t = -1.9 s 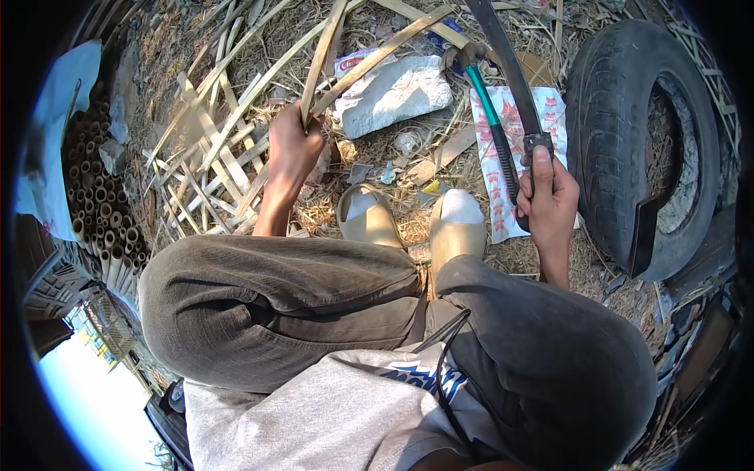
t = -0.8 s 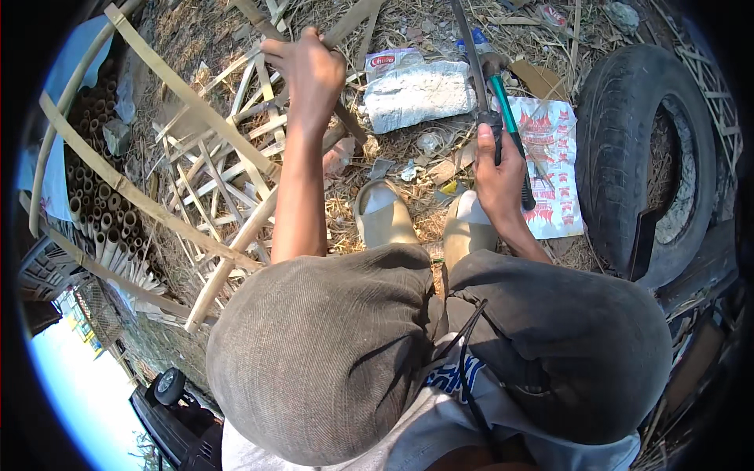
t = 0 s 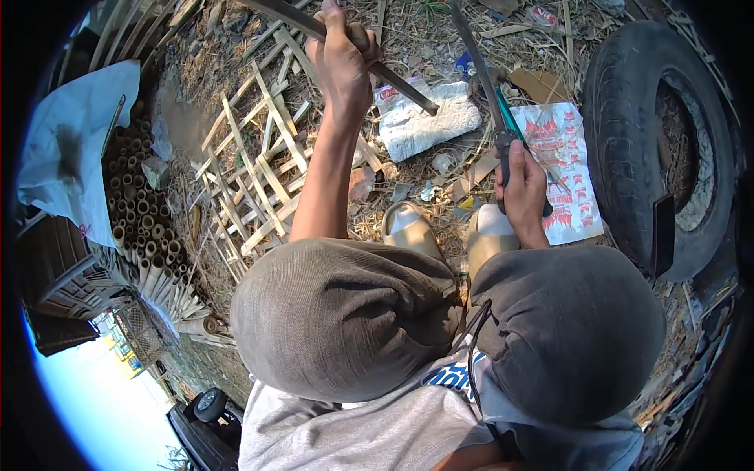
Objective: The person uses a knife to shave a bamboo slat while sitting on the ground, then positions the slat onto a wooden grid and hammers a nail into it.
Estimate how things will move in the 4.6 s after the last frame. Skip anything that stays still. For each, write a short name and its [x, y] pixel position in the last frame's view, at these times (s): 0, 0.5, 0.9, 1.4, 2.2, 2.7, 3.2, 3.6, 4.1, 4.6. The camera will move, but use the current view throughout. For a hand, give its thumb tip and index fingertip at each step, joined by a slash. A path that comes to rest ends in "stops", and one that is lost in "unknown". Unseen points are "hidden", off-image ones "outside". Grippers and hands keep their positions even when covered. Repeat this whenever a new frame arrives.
machete with black handle: [490, 97] [461, 106] [432, 146] [424, 113] [425, 109] [429, 115] [418, 77] [404, 87] [425, 120] [422, 127]
long bamboo slat: [330, 35] [284, 84] [275, 119] [257, 58] [237, 82] [259, 87] [262, 95] [269, 88] [248, 91] [257, 86]
left hand: [329, 2]/[341, 31] [309, 70]/[350, 97] [284, 108]/[332, 122] [271, 15]/[287, 66] [248, 43]/[279, 76] [293, 45]/[310, 85] [273, 56]/[299, 88] [276, 51]/[299, 84] [255, 47]/[287, 86] [277, 43]/[315, 69]
right hand: [509, 146]/[497, 164] [480, 147]/[465, 180] [443, 163]/[454, 185] [458, 133]/[487, 173] [431, 126]/[432, 168] [437, 159]/[439, 191] [429, 145]/[428, 173] [416, 148]/[422, 174] [424, 158]/[421, 190] [427, 167]/[440, 199]

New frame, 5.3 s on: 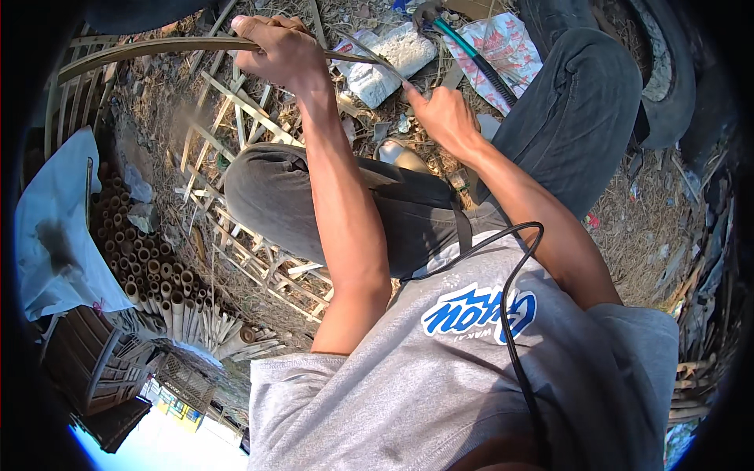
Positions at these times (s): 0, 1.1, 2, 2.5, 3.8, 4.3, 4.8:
machete with black handle: [389, 66] [394, 70] [400, 57] [407, 40] [410, 64] [393, 63] [375, 60]
long bamboo slat: [236, 45] [244, 26] [236, 53] [233, 57] [253, 43] [231, 71] [228, 75]
left hand: [230, 22]/[282, 25] [250, 2]/[291, 14] [238, 29]/[262, 27] [228, 32]/[266, 39] [252, 17]/[278, 28] [227, 42]/[255, 50] [218, 48]/[247, 55]
right hand: [406, 90]/[434, 116] [408, 90]/[423, 130] [401, 79]/[418, 114] [421, 56]/[415, 100] [416, 87]/[416, 127] [405, 94]/[413, 127] [389, 93]/[395, 131]

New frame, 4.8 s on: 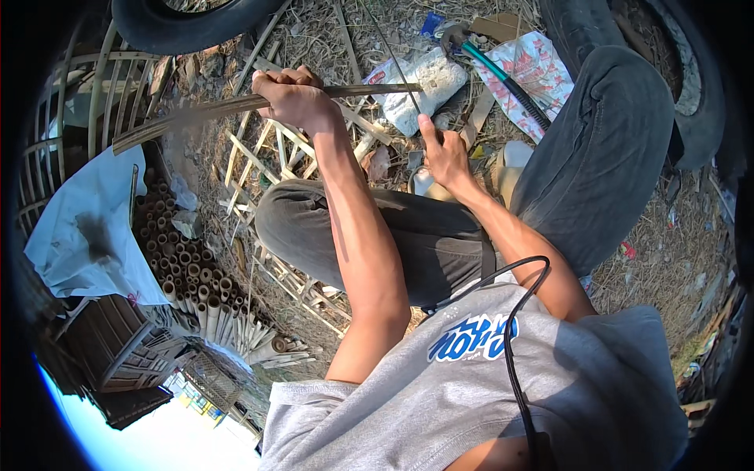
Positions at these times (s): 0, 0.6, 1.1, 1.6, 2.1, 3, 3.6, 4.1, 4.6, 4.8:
machete with black handle: [406, 85] [361, 89] [381, 91] [374, 91] [376, 87] [362, 84] [365, 83] [341, 86] [345, 92] [352, 91]
long bamboo slat: [262, 101] [259, 95] [259, 100] [261, 89] [257, 97] [262, 125] [262, 141] stops
left hand: [251, 76]/[278, 83] [249, 73]/[286, 83] [242, 81]/[282, 92] [248, 67]/[285, 75] [244, 79]/[285, 93] [248, 97]/[289, 115] [239, 124]/[282, 132] [238, 122]/[280, 129] stops
right hand: [421, 118]/[429, 155] [390, 127]/[412, 159] [397, 126]/[408, 156] [387, 112]/[407, 153] [394, 113]/[412, 161] [378, 111]/[399, 147] [382, 111]/[398, 148] [360, 115]/[381, 153] [365, 126]/[387, 152] [375, 120]/[398, 151]

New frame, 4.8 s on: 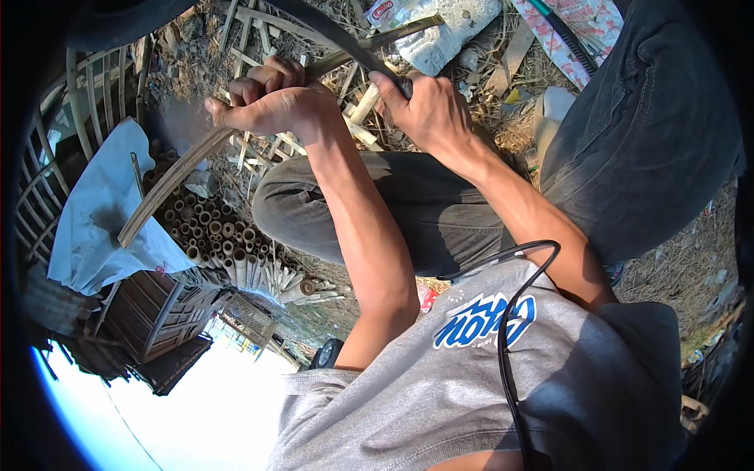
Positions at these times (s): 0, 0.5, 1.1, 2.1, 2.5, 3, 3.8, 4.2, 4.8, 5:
machete with black handle: [344, 41] [338, 33] [349, 52] [395, 55] [388, 40] [421, 48] [384, 10] [374, 30] [390, 9] outside
long bamboo slat: [236, 124] [233, 106] [226, 97] [214, 64] [203, 68] [215, 77] [221, 62] [217, 75] [233, 73] [227, 67]
left hand: [203, 113]/[256, 105] [192, 96]/[252, 94] [187, 87]/[250, 81] [172, 68]/[238, 56] [179, 80]/[245, 53] [185, 78]/[254, 53] [189, 78]/[256, 52] [189, 85]/[253, 59] [194, 92]/[253, 62] [190, 76]/[256, 51]
right hand: [377, 74]/[411, 105] [362, 79]/[397, 114] [401, 91]/[430, 123] [443, 114]/[461, 149] [433, 89]/[447, 139] [451, 89]/[466, 137] [420, 50]/[444, 96] [395, 49]/[429, 100] [411, 42]/[438, 91] [385, 28]/[424, 80]

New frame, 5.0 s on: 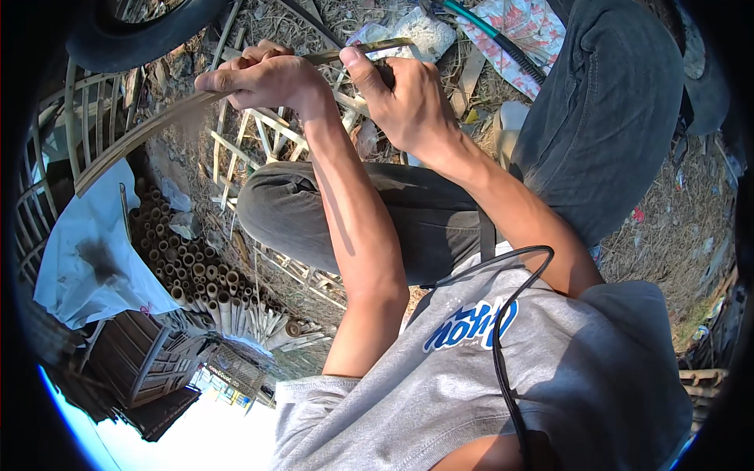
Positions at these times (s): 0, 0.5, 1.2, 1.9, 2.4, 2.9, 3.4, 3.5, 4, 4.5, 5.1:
machete with black handle: [320, 29] [373, 33] [378, 37] [410, 32] [395, 39] [388, 40] [367, 41] [341, 39] [401, 36] [377, 35] [407, 39]
long bamboo slat: [227, 91] [238, 82] [243, 78] [239, 75] [237, 79] [234, 82] [240, 96] [237, 90] [247, 86] [242, 92] [241, 83]
left hand: [196, 95]/[252, 80] [198, 72]/[259, 62] [198, 69]/[257, 59] [195, 78]/[245, 58] [195, 84]/[253, 64] [196, 88]/[250, 75] [200, 96]/[255, 80] [197, 95]/[254, 78] [200, 92]/[254, 77] [199, 95]/[251, 76] [208, 87]/[265, 67]
right hand: [356, 59]/[391, 105] [392, 63]/[416, 106] [395, 68]/[422, 114] [421, 62]/[439, 109] [414, 74]/[430, 93] [400, 70]/[424, 111] [391, 70]/[414, 106] [384, 75]/[412, 112] [416, 69]/[433, 106] [402, 72]/[422, 110] [422, 62]/[435, 107]

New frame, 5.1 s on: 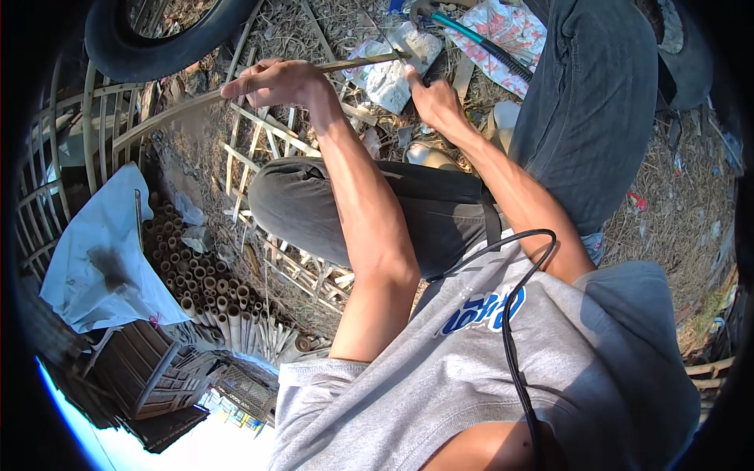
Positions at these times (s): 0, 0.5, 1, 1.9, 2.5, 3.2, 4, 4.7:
machete with black handle: [395, 47] [366, 36] outside [395, 47] [408, 39] [396, 8] outside outside
long bamboo slat: [251, 86] [278, 68] [300, 64] [339, 61] [276, 66] [373, 71] [452, 8] [155, 104]
left hand: [223, 86]/[272, 73] [237, 61]/[280, 55] [247, 16]/[295, 26] [233, 41]/[287, 40] [196, 82]/[251, 62] [299, 40]/[320, 40] [373, 4]/outside [62, 217]/[147, 126]
right hand: [409, 67]/[425, 108] [393, 49]/[417, 93] [395, 6]/[415, 57] [412, 74]/[440, 104] [419, 64]/[436, 102] [404, 68]/[425, 84] [434, 9]/[424, 14] outside/[450, 55]

